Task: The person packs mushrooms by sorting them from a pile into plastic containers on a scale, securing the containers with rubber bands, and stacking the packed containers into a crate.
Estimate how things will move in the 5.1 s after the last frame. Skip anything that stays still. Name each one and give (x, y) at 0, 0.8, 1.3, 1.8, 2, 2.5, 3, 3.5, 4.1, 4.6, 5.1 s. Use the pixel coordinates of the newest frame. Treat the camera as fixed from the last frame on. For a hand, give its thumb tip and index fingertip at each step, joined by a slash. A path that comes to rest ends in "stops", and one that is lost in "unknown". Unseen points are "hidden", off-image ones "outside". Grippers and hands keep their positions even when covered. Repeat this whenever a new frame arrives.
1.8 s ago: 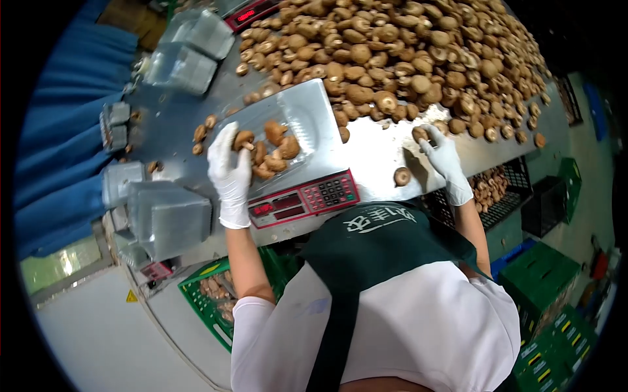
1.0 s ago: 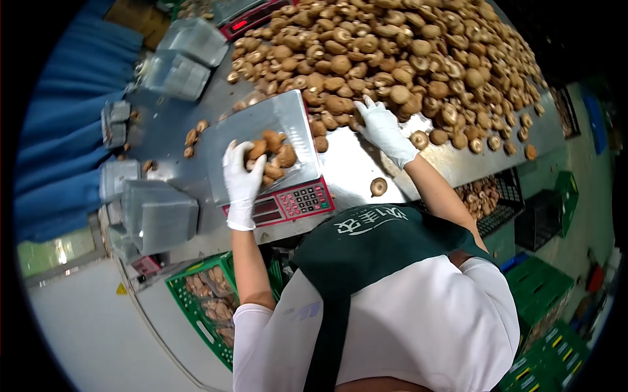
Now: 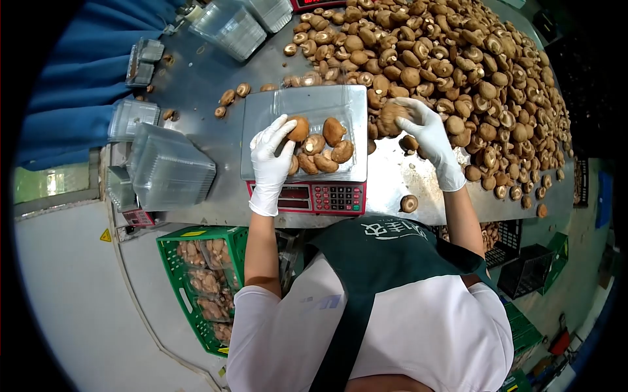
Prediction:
large brown mushroom: (394, 119) (412, 126) (367, 129) (318, 131) (321, 138) (320, 140) (328, 142) (324, 138) stops
round orange-brown mushroom: (296, 128) (289, 140) stops
small mushroom with pale stem: (409, 204) (409, 204) (409, 204) (409, 204) (409, 204) (409, 204) (409, 204) (409, 204) (409, 204) (413, 183) (415, 177)
left hand: (293, 142)/(293, 123) (243, 130)/(238, 119) (275, 132)/(266, 118) (294, 158)/(276, 136) (289, 152)/(269, 133) (318, 155)/(301, 128) (298, 148)/(304, 134) (247, 139)/(246, 130) (244, 112)/(242, 106) (246, 113)/(244, 105) (242, 119)/(240, 111)
right hand: (398, 119)/(396, 103) (408, 129)/(408, 114) (349, 136)/(354, 117) (325, 145)/(320, 123) (334, 148)/(324, 127) (334, 157)/(324, 124) (337, 141)/(332, 142) (341, 153)/(338, 119) (411, 160)/(412, 146) (411, 192)/(422, 175) (452, 136)/(461, 118)

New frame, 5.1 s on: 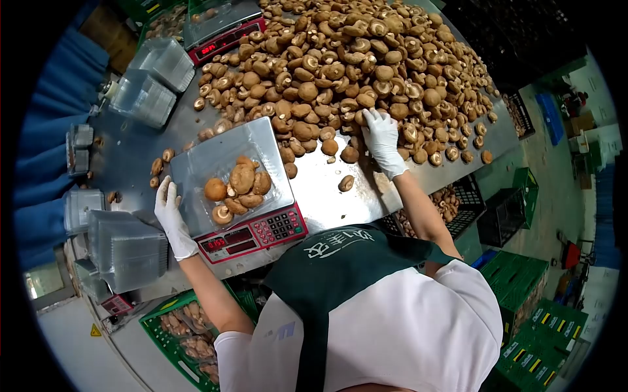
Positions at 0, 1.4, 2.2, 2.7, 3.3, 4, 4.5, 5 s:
clear plastic clamshell container: (235, 186) (234, 184) (240, 188) (248, 186) (262, 244) (265, 283) (253, 250) (244, 185)
large brown mushroom: (242, 177) (242, 177) (242, 180) (255, 184) (249, 262) (253, 318) (242, 285) (227, 192)
round orange-brown mushroom: (216, 189) (216, 189) (214, 192) (220, 196) (220, 260) (228, 321) (213, 286) (209, 209)
left hand: (169, 183)/(167, 177) (173, 163)/(173, 159) (214, 228)/(215, 222) (232, 234)/(225, 228) (226, 263)/(204, 261) (217, 318)/(202, 329) (229, 288)/(202, 283) (240, 227)/(199, 186)
right hand: (364, 129)/(366, 109) (304, 126)/(302, 119) (273, 186)/(276, 181) (290, 189)/(288, 183) (276, 205)/(254, 206) (253, 243)/(240, 245) (268, 237)/(258, 231) (280, 191)/(278, 187)

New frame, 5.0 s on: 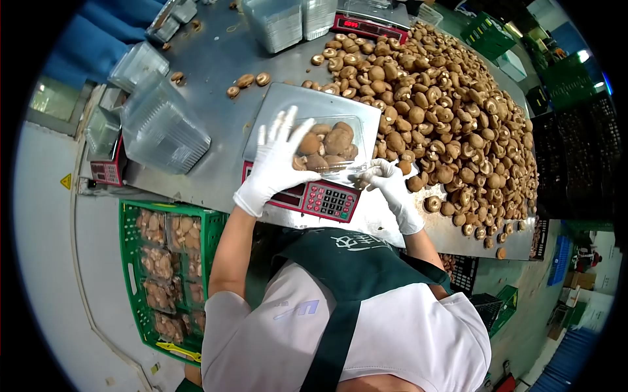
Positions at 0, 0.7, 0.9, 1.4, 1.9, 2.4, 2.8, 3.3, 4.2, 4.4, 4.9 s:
large brown mushroom: (338, 141) (343, 125) (345, 128) (323, 118) hidden hidden hidden hidden hidden hidden hidden
round orange-brown mushroom: (308, 144) (325, 146) stops
tan mushroom: hidden hidden hidden (389, 114) (454, 213) (458, 221) hidden hidden hidden hidden hidden
broad brown mushroom: hidden hidden hidden hidden hidden hidden (498, 182) (496, 181) (360, 136) (356, 132) (356, 132)
left hand: (316, 178)/(311, 119) (324, 92)/(313, 57) (351, 139)/(345, 109) (329, 131)/(319, 103) (345, 139)/(355, 116) (365, 145)/(380, 124) (341, 140)/(348, 122) (339, 140)/(346, 123) (288, 132)/(285, 115) (275, 125)/(268, 108) (290, 88)/(277, 88)
right hand: (365, 173)/(363, 169) (373, 150)/(384, 142) (360, 130)/(363, 121) (404, 121)/(382, 108) (464, 219)/(456, 215) (453, 222)/(458, 213) (449, 203)/(455, 193) (489, 183)/(501, 180) (362, 149)/(360, 123) (387, 140)/(390, 118) (412, 150)/(412, 142)

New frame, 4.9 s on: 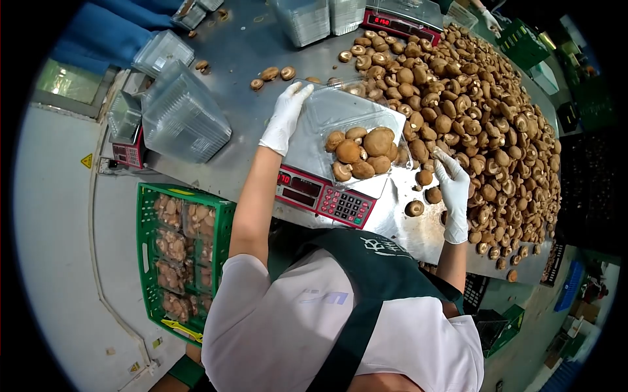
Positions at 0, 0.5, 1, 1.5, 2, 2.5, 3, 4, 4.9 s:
oval brown mushroom: (335, 140) (335, 140) (328, 135) (401, 192) (464, 258) hidden hidden hidden hidden
brown shiitake mushroom: hidden hidden hidden hidden hidden (418, 151) (395, 140) (368, 138) (375, 143)
left hand: (312, 87)/(299, 85) (332, 146)/(343, 118) (325, 144)/(330, 127) (395, 216)/(412, 172) (352, 144)/(353, 124) (308, 144)/(305, 127) (303, 134)/(299, 122) (296, 126)/(289, 113) (333, 169)/(326, 149)
right hand: (434, 163)/(435, 154) (420, 163)/(421, 153) (424, 166)/(425, 157) (403, 200)/(397, 188) (462, 252)/(472, 247) (415, 159)/(422, 141) (414, 136)/(392, 131) (385, 154)/(377, 130) (408, 152)/(411, 138)

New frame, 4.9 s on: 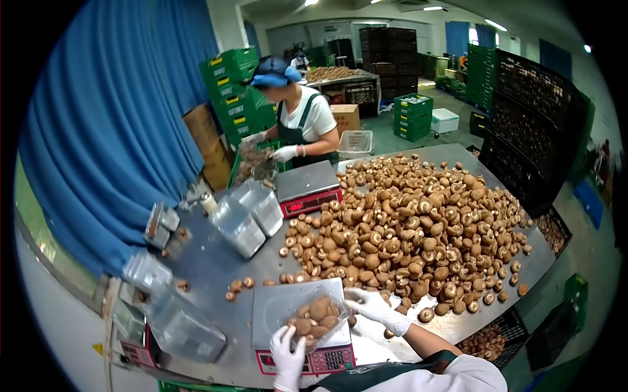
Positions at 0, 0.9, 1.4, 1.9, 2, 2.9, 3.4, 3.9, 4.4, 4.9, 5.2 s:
clear plastic clamshell container: (315, 318) (317, 322) (274, 356) outside outside outside hidden hidden hidden hidden hidden
clear plastic clamshell container: hidden hidden hidden hidden hidden (179, 338) (188, 330) (186, 316) (302, 317) stops
left hand: (301, 339)/(288, 329) (293, 343)/(289, 341) (257, 367)/(266, 353) outside outside (186, 383)/(173, 379) (180, 334)/(173, 332) (189, 297)/(188, 295) (319, 344)/(314, 332) (395, 289)/(385, 262) (401, 306)/(394, 281)
right hand: (345, 303)/(345, 291) (351, 328)/(350, 327) (320, 374)/(320, 369) (298, 387)/(295, 384) (296, 388)/(294, 386) outside (328, 382)/(328, 379) (349, 373)/(351, 370) (389, 361)/(389, 359) (417, 286)/(422, 261) (412, 296)/(411, 277)

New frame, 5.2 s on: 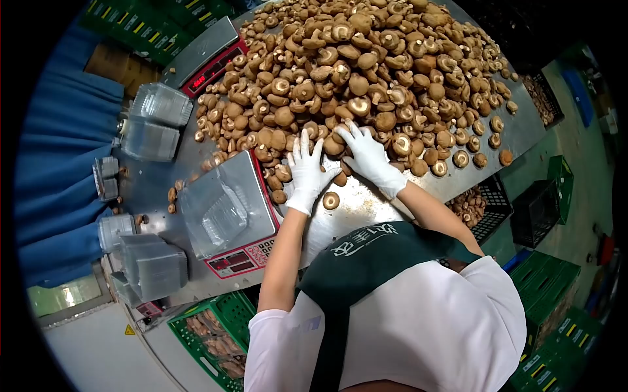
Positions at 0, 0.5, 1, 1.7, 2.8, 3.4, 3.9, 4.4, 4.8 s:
handful of brown mushrooms: (329, 149) (335, 197) (343, 196) (350, 200) (355, 197) (348, 201) stops
brown mushroom: hidden hidden hidden hidden hidden (361, 181) (437, 198) hidden hidden
small brown mushroom: hidden hidden hidden hidden hidden (328, 204) (328, 204) (324, 204) (417, 196)
left hand: (337, 171)/(320, 139) (338, 224)/(332, 208) (342, 202)/(325, 174) (337, 231)/(308, 196) (350, 224)/(341, 190) (317, 212)/(308, 198) (325, 220)/(312, 199) (328, 224)/(316, 199) (331, 231)/(312, 204)
right hand: (347, 157)/(338, 132) (367, 217)/(352, 208) (348, 172)/(344, 145) (384, 200)/(382, 170) (366, 217)/(358, 180) (361, 187)/(366, 178) (430, 199)/(438, 194) (331, 206)/(329, 201) (415, 209)/(415, 183)

